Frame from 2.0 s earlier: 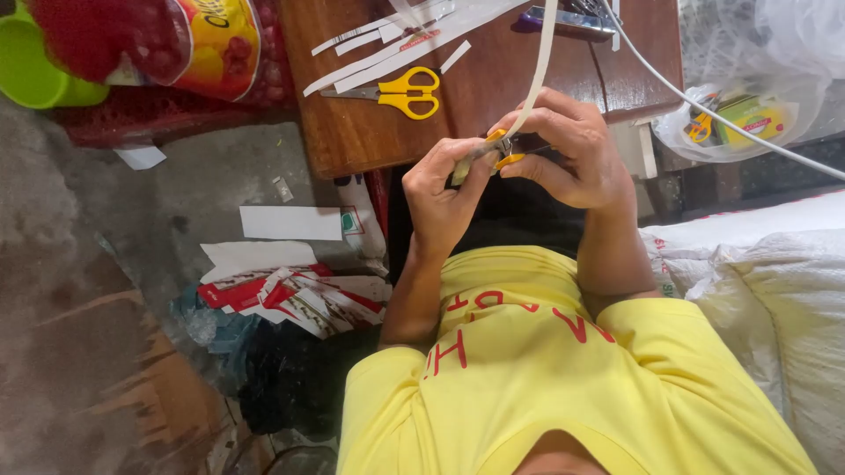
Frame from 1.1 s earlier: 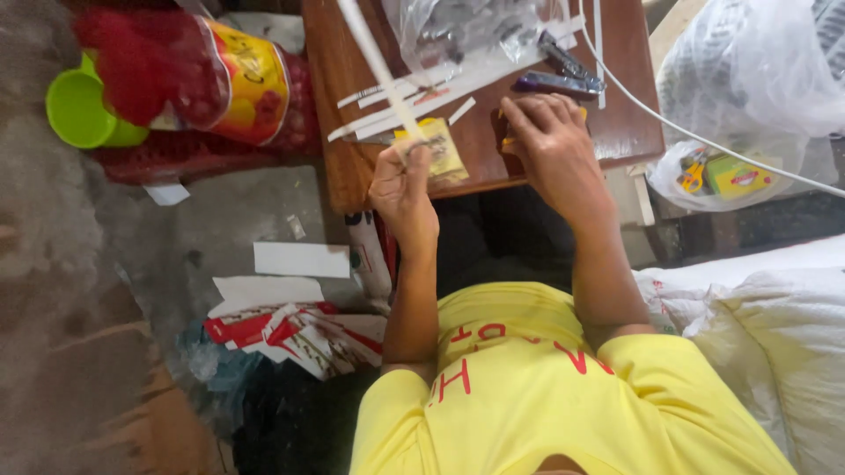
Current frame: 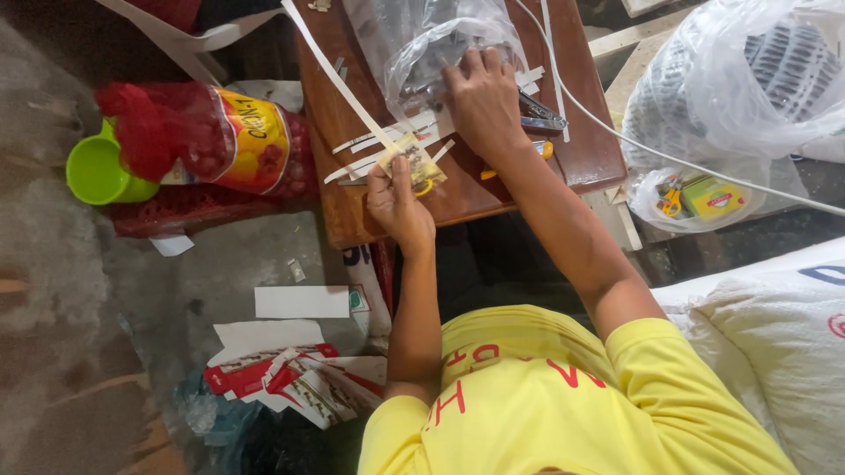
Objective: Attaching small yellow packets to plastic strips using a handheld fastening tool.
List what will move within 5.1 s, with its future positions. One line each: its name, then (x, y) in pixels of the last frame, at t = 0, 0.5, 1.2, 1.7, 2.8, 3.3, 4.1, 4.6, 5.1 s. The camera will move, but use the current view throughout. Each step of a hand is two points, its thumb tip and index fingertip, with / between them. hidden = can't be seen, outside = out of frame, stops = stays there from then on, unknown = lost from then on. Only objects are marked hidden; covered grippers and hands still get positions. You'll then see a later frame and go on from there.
white strip with yellow packets: (404, 154) (412, 160) (412, 160) (409, 162) (402, 189) (424, 190) (453, 206) (466, 192) (471, 200)
small translucent packet: hidden hidden hidden hidden (446, 161) (447, 167) (482, 197) (495, 192) (489, 193)
left hand: (396, 163)/(399, 164) (401, 164)/(400, 159) (407, 160)/(404, 160) (401, 167)/(401, 165) (396, 188)/(397, 169) (419, 193)/(417, 187) (444, 204)/(445, 201) (467, 183)/(467, 190) (473, 192)/(472, 192)
right hand: (439, 90)/(445, 60) (443, 87)/(455, 53) (456, 82)/(466, 68) (462, 87)/(461, 88) (465, 156)/(460, 156) (465, 162)/(462, 167) (491, 196)/(489, 193) (503, 188)/(503, 186) (491, 183)/(494, 180)

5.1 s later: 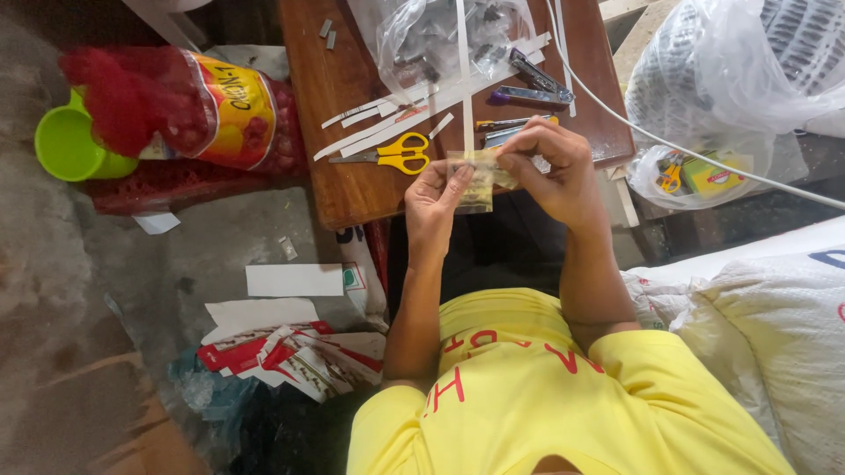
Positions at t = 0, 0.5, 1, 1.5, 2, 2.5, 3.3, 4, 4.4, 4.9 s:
white strip with yellow packets: (471, 177) (470, 176) (474, 182) (473, 184) (471, 185) (470, 184) (462, 183) (478, 184) (477, 186) (456, 183)
orange and metal stapler: (507, 131) (507, 131) (507, 131) (507, 131) (507, 131) (507, 131) (482, 141) (502, 173) (505, 174) (492, 146)
small translucent packet: (491, 170) (502, 129) (470, 158) (469, 164) (468, 171) (466, 174) (460, 176) hidden hidden hidden
left hand: (473, 169)/(472, 168) (465, 180)/(464, 167) (468, 182)/(467, 166) (468, 180)/(465, 161) (468, 176)/(467, 166) (463, 177)/(462, 167) (456, 180)/(457, 171) (474, 186)/(473, 179) (475, 189)/(475, 182) (449, 182)/(450, 173)
right hand: (494, 158)/(497, 156) (516, 118)/(520, 117) (470, 140)/(472, 136) (466, 146)/(474, 147) (467, 152)/(475, 154) (480, 150)/(486, 153) (480, 151)/(473, 113) (486, 204)/(482, 153) (490, 204)/(486, 151) (492, 151)/(482, 118)

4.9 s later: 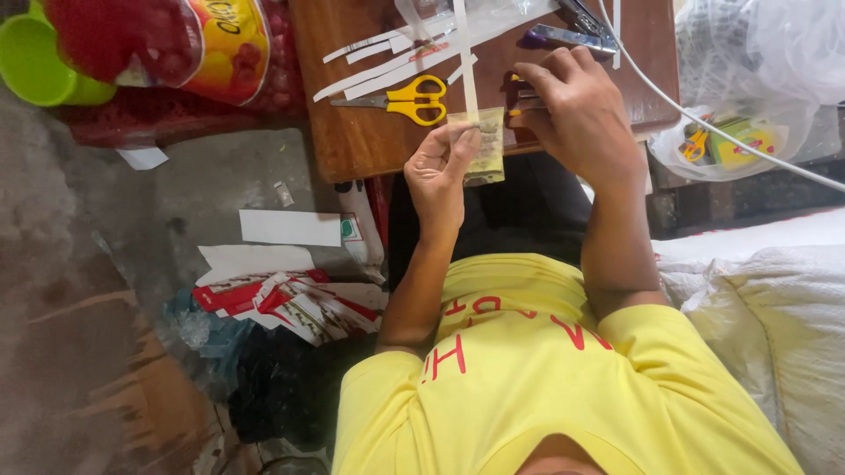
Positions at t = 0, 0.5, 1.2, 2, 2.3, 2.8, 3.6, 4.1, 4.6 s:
white strip with yellow packets: (479, 140) (491, 143) (489, 142) (492, 145) (492, 149) (499, 151) (501, 155) (497, 155) (435, 116)
orange and metal stapler: (527, 98) (541, 102) (541, 102) (530, 96) (561, 93) (539, 148) (534, 152) (527, 141) (530, 85)
left hand: (472, 139)/(473, 127) (486, 143)/(486, 133) (484, 141)/(484, 130) (486, 144)/(486, 132) (484, 150)/(486, 136) (506, 157)/(505, 146) (508, 160)/(506, 152) (498, 153)/(498, 142) (427, 118)/(425, 120)
right hand: (525, 104)/(518, 61) (513, 80)/(498, 78) (487, 84)/(490, 90) (524, 122)/(521, 59) (535, 111)/(549, 68) (514, 182)/(519, 123) (513, 170)/(516, 138) (506, 158)/(506, 128) (504, 119)/(509, 52)

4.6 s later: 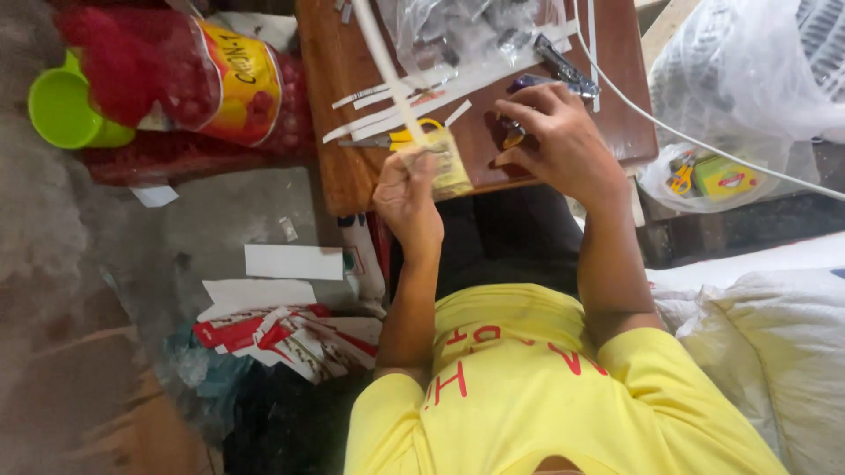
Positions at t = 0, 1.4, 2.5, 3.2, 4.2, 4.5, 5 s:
white strip with yellow packets: (434, 156) (429, 128) (435, 175) (490, 200) (506, 202) stops
orange and metal stapler: (518, 129) (539, 122) stops
small translucent packet: hidden hidden (500, 115) (504, 171) stops
left hand: (427, 158)/(425, 160) (421, 132)/(415, 126) (429, 175)/(425, 170) (488, 200)/(483, 184) (502, 202)/(497, 185) (499, 201)/(499, 183) (503, 191)/(499, 171)
right hand: (497, 158)/(499, 101) (468, 46)/(480, 19) (509, 114)/(516, 99) (508, 154)/(512, 138) (507, 158)/(521, 151) stops

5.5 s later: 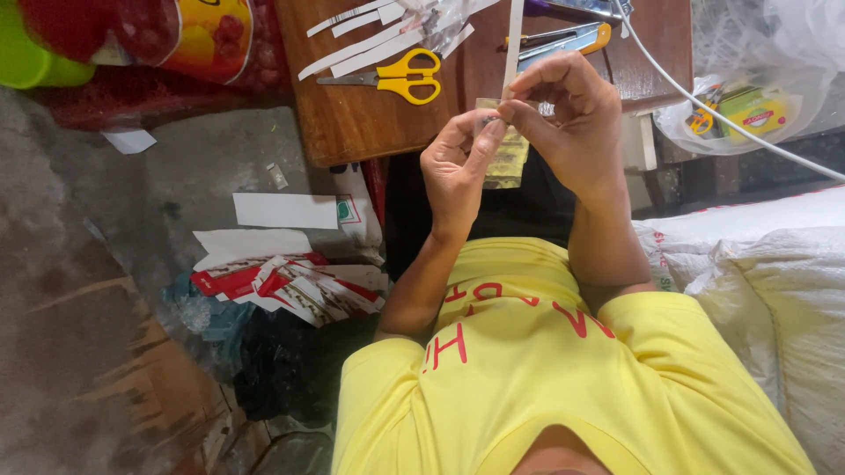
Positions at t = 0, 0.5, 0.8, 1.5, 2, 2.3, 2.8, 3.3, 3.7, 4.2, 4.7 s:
white strip with yellow packets: (506, 142) (502, 141) (507, 142) (502, 138) (491, 134) (490, 135) (491, 135) (355, 150) (405, 137) (479, 54) (498, 68)
orange and metal stapler: (561, 42) (561, 42) (561, 42) (561, 42) (561, 42) (561, 42) (561, 42) (561, 42) (514, 57) (529, 72) (529, 72)
left hand: (497, 130)/(498, 118) (490, 135)/(492, 119) (497, 136)/(496, 118) (491, 134)/(493, 118) (479, 132)/(478, 114) (485, 126)/(478, 108) (487, 125)/(481, 107) (339, 152)/(333, 142) (404, 136)/(392, 125) (483, 44)/(475, 35) (501, 60)/(492, 48)
right hand: (498, 104)/(521, 91) (525, 104)/(546, 76) (529, 99)/(550, 76) (527, 102)/(540, 74) (526, 108)/(532, 97) (514, 107)/(515, 104) (520, 105)/(517, 107) (550, 70)/(549, 59) (507, 88)/(504, 22) (554, 20)/outside (518, 46)/(520, 36)

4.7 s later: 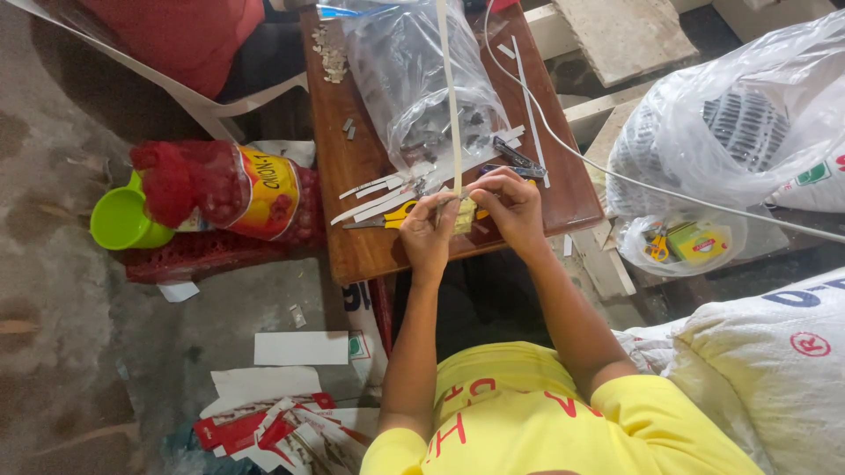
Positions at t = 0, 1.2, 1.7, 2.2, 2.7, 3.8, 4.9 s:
left hand: (461, 202)/(455, 196) (442, 204)/(436, 197) (446, 197)/(441, 191) (443, 196)/(440, 188) (449, 203)/(449, 194) (440, 202)/(442, 193) (440, 203)/(442, 194)
right hand: (468, 193)/(469, 188) (471, 193)/(471, 186) (463, 203)/(462, 187) (463, 205)/(461, 187) (470, 186)/(468, 186) (476, 215)/(472, 183) (463, 190)/(463, 190)

